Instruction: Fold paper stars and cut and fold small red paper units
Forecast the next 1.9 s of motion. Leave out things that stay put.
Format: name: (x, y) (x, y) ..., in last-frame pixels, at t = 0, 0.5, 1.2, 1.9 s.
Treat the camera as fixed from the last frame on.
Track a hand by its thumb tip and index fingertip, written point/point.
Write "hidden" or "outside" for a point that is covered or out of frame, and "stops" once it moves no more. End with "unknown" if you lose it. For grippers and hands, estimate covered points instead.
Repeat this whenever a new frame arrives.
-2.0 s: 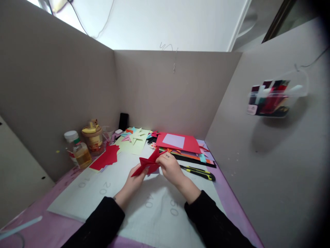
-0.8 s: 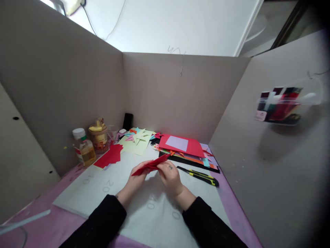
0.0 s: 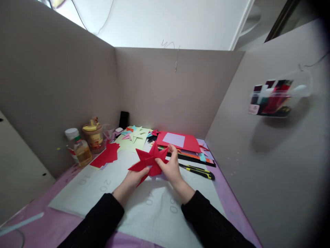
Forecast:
small lavender paper star: hidden (162, 182) (162, 182) (151, 169)
left hand: (150, 167)/(151, 161) (151, 167)/(153, 163) (151, 168)/(154, 165) (144, 159)/(146, 158)
right hand: (159, 158)/(169, 145) (159, 159)/(168, 145) (160, 160)/(167, 145) (152, 164)/(153, 164)

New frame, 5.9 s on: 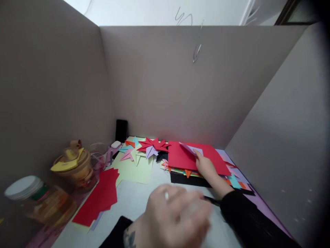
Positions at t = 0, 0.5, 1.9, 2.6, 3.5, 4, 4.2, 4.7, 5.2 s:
lavender paper square: (191, 149) (171, 178) (161, 189) (169, 191) (170, 186) (170, 189) (170, 188) (171, 187) (178, 175)
stack of red paper rectangles: (100, 197) (100, 197) (100, 197) (100, 197) (109, 186) (105, 195) (110, 191) (128, 191) (109, 183)
right hand: (197, 159)/(193, 150) (182, 180)/(180, 174) (181, 189)/(180, 193) (184, 183)/(186, 190) (182, 187)/(183, 193) (182, 189)/(183, 194) (183, 189)/(183, 194) (183, 188)/(183, 192) (191, 178)/(189, 177)

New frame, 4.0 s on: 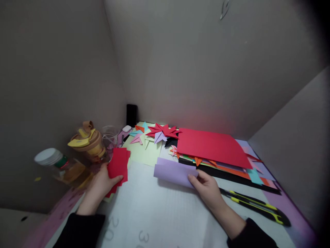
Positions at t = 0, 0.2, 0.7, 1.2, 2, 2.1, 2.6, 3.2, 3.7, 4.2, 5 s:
lavender paper square: (175, 173) (175, 173) (177, 172) (186, 161) (218, 133) (214, 133) (207, 139) stops
stack of red paper rectangles: (117, 171) (120, 168) (136, 170) (118, 162) (142, 166) (144, 170) (161, 172) (169, 177) (158, 174) (168, 181) (161, 179)
left hand: (122, 173)/(111, 165) (121, 171)/(116, 166) (129, 170)/(130, 165) (126, 161)/(123, 158) (137, 167)/(139, 169) (138, 169)/(140, 172) (161, 163)/(163, 164) (170, 182)/(165, 160) (174, 188)/(168, 166) (177, 200)/(168, 164) (170, 184)/(172, 169)
right hand: (189, 175)/(189, 180) (189, 175)/(189, 179) (190, 175)/(189, 178) (200, 166)/(197, 164) (221, 143)/(224, 148) (216, 146)/(220, 146) (168, 174)/(170, 176) (166, 179)/(171, 180) (169, 177)/(172, 180) (168, 177)/(175, 183) (177, 174)/(172, 172)

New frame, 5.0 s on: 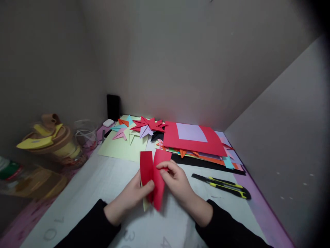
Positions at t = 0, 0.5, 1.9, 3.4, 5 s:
stack of red paper rectangles: (147, 176) (143, 178) (116, 162) (145, 185) (151, 181)
small red paper strip: hidden hidden (148, 183) (147, 160) (147, 160)
left hand: (156, 182)/(158, 165) (147, 170)/(152, 166) (127, 162)/(130, 155) unknown
right hand: (163, 170)/(158, 168) (164, 185)/(157, 188) (148, 191)/(145, 175) (146, 203)/(150, 172) (164, 189)/(162, 179)

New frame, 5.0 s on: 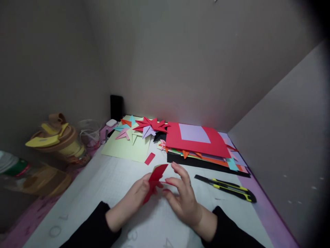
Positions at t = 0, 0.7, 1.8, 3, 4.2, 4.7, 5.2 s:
stack of red paper rectangles: (154, 181) (116, 169) stops
single red paper rectangle: (166, 183) (163, 180) (155, 172) (158, 175) (159, 180) stops
left hand: (148, 180)/(162, 178) (121, 160)/(116, 145) (149, 172)/(158, 168) (161, 183)/(163, 179) (154, 178)/(147, 191) stops
right hand: (167, 189)/(164, 179) (174, 167)/(178, 161) (162, 181)/(166, 186) (164, 177)/(169, 175) (164, 175)/(169, 186) stops

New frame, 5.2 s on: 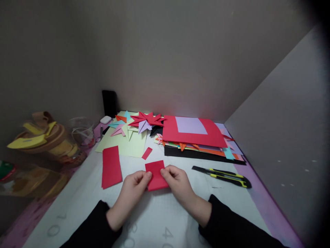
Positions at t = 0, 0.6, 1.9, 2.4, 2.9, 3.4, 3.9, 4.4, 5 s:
single red paper rectangle: (156, 176) (156, 176) (152, 185) stops
left hand: (153, 173)/(145, 186) (152, 173)/(144, 185) (150, 182)/(139, 189) (150, 182)/(143, 191) (149, 176)/(145, 188) stops
right hand: (162, 169)/(166, 180) (163, 168)/(165, 179) (157, 171)/(158, 172) (158, 172)/(159, 176) (156, 173)/(157, 178) (152, 171)/(157, 177) stops

